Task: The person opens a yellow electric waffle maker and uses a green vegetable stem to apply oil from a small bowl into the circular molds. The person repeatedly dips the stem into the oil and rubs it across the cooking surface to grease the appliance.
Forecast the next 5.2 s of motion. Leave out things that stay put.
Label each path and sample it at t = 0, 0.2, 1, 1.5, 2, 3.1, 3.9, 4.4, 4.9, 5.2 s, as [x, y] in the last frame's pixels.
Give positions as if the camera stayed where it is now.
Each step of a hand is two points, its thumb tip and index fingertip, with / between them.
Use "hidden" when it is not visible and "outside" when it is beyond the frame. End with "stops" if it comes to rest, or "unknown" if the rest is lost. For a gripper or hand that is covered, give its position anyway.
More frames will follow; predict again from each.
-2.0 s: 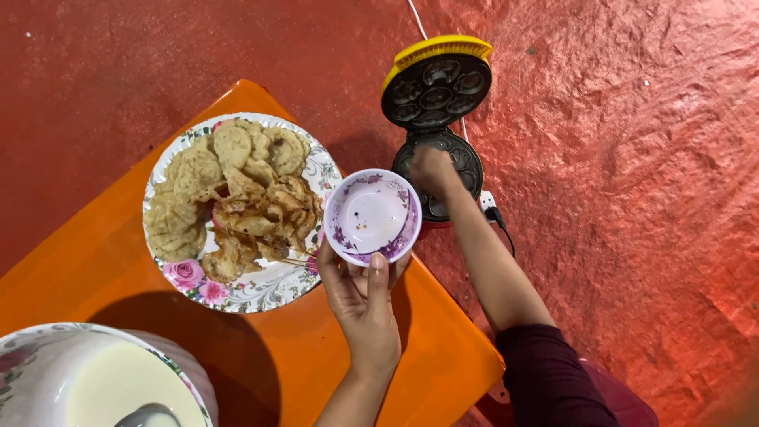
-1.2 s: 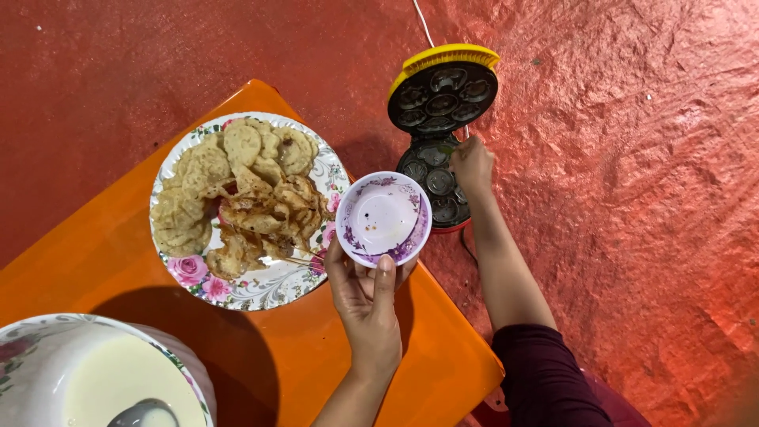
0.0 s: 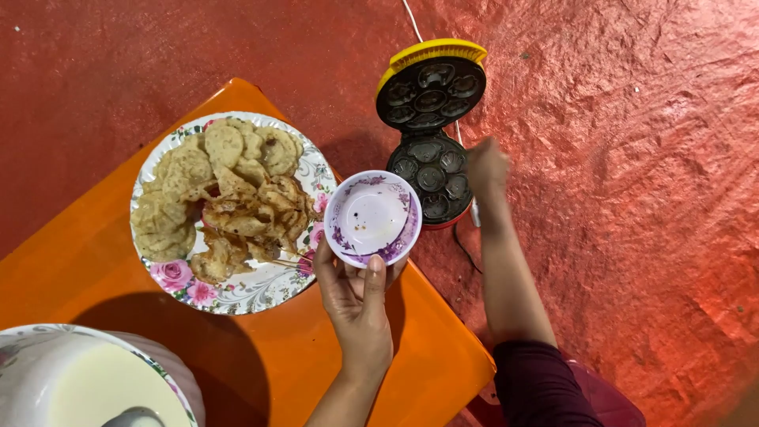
green vegetable stem: [469, 154] [476, 156] [478, 152] [474, 162] [465, 169] [479, 163] [468, 184] [462, 195] [498, 198] [538, 201]
left hand: [377, 261]/[335, 227] [377, 261]/[337, 229] [376, 262]/[336, 229] [376, 262]/[334, 229] [376, 262]/[334, 226] [374, 263]/[333, 227] [368, 264]/[327, 224] [369, 265]/[330, 225] [367, 264]/[327, 224] [369, 273]/[330, 228]
right hand: [478, 147]/[476, 154] [492, 157]/[484, 158] [487, 160]/[485, 166] [476, 169]/[476, 175] [465, 178]/[468, 187] [490, 165]/[485, 170] [474, 187]/[481, 191] [466, 190]/[470, 193] [457, 183]/[465, 184] [559, 225]/[558, 222]

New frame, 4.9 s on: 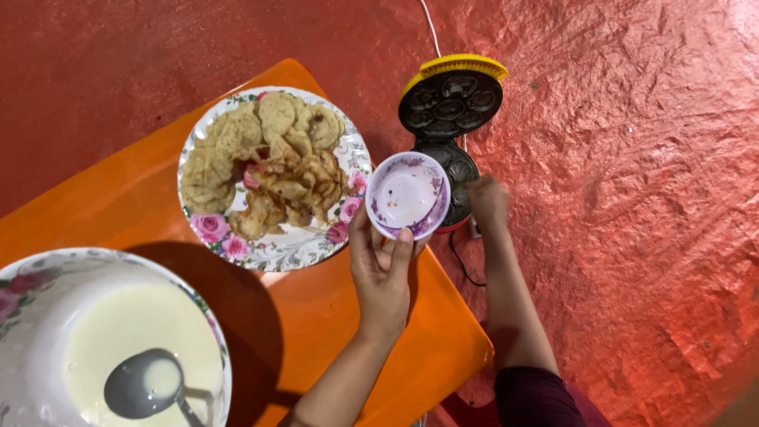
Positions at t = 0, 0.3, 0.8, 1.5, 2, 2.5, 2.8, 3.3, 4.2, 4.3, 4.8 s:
small purple and white bowl: [408, 196] [416, 205] [498, 347] outside outside outside [406, 366] [358, 321] [363, 325] stops
green vegetable stem: [508, 204] [549, 205] [553, 373] outside outside outside [466, 407] [471, 228] [446, 219] [453, 215] [451, 214]
left hand: [402, 235]/[368, 196] [405, 241]/[373, 199] [472, 393]/[451, 316] outside outside outside/[360, 425] [393, 410]/[365, 358] [355, 363]/[321, 318] [358, 364]/[328, 316] stops
right hand: [467, 190]/[475, 193] [566, 228]/[565, 226] [611, 405]/[614, 401] outside outside outside outside [482, 232]/[484, 238] [457, 221]/[460, 227] [460, 221]/[461, 224] [460, 217]/[462, 221]

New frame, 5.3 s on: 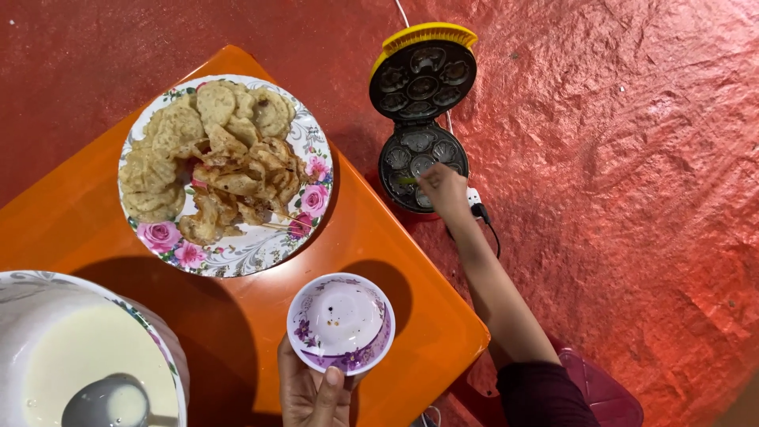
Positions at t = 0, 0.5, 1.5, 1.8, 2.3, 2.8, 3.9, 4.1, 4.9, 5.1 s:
small purple and white bowl: [340, 324] [342, 324] [342, 323] [343, 327] [343, 327] [342, 326] [348, 340] [352, 381] [357, 382] [369, 356]
green vegetable stem: [409, 180] [406, 189] [406, 182] [414, 160] hidden hidden [407, 357] [398, 389] [405, 403] [417, 386]
left hand: [337, 369]/[303, 317] [337, 370]/[303, 321] [337, 368]/[305, 318] [336, 371]/[305, 320] [334, 372]/[308, 319] [332, 372]/[307, 319] [348, 396]/[308, 343] outside/[311, 378] outside/[311, 385] [369, 411]/[324, 359]
right hand: [420, 181]/[423, 180] [423, 184]/[423, 185] [423, 186]/[423, 190] [424, 162]/[427, 165] [403, 154]/[405, 159] [437, 142]/[443, 137] [450, 383]/[459, 373] [437, 414]/[443, 412] outside [446, 421]/[446, 421]

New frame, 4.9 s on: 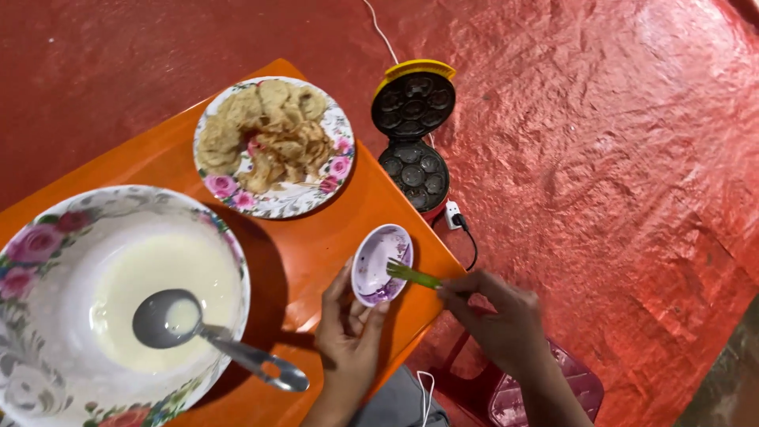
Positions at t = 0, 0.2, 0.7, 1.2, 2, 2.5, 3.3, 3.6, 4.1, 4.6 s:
small purple and white bowl: [382, 266] [387, 257] [371, 228] stops
green vegetable stem: [416, 276] [423, 271] [468, 163] [417, 178] [420, 169] [420, 165] [425, 157] [429, 149] hidden hidden
left hand: [382, 306]/[349, 267] [388, 295]/[355, 260] [376, 257]/[342, 231] [375, 255]/[347, 230] stops
right hand: [438, 303]/[443, 302] [443, 294]/[444, 293] [486, 168]/[484, 175] [427, 177]/[430, 181] [429, 171]/[430, 173] [432, 161]/[430, 167] [428, 156]/[435, 164] [440, 148]/[434, 151] [406, 144]/[408, 147] [405, 141]/[409, 146]

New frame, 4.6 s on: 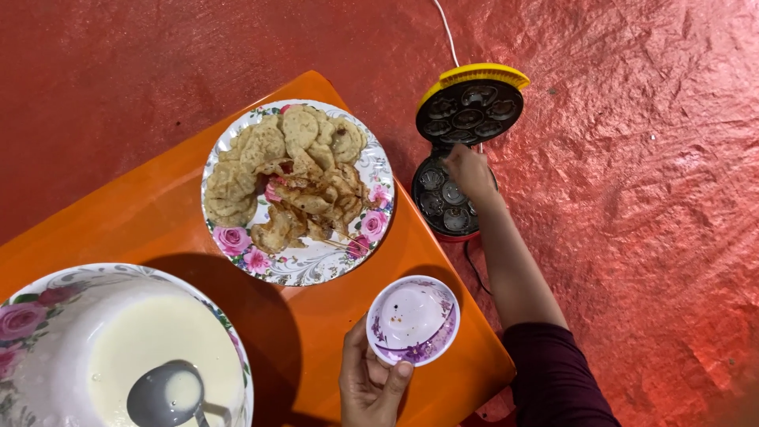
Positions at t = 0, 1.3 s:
right hand: [454, 158]/[457, 162] [535, 228]/[535, 230]

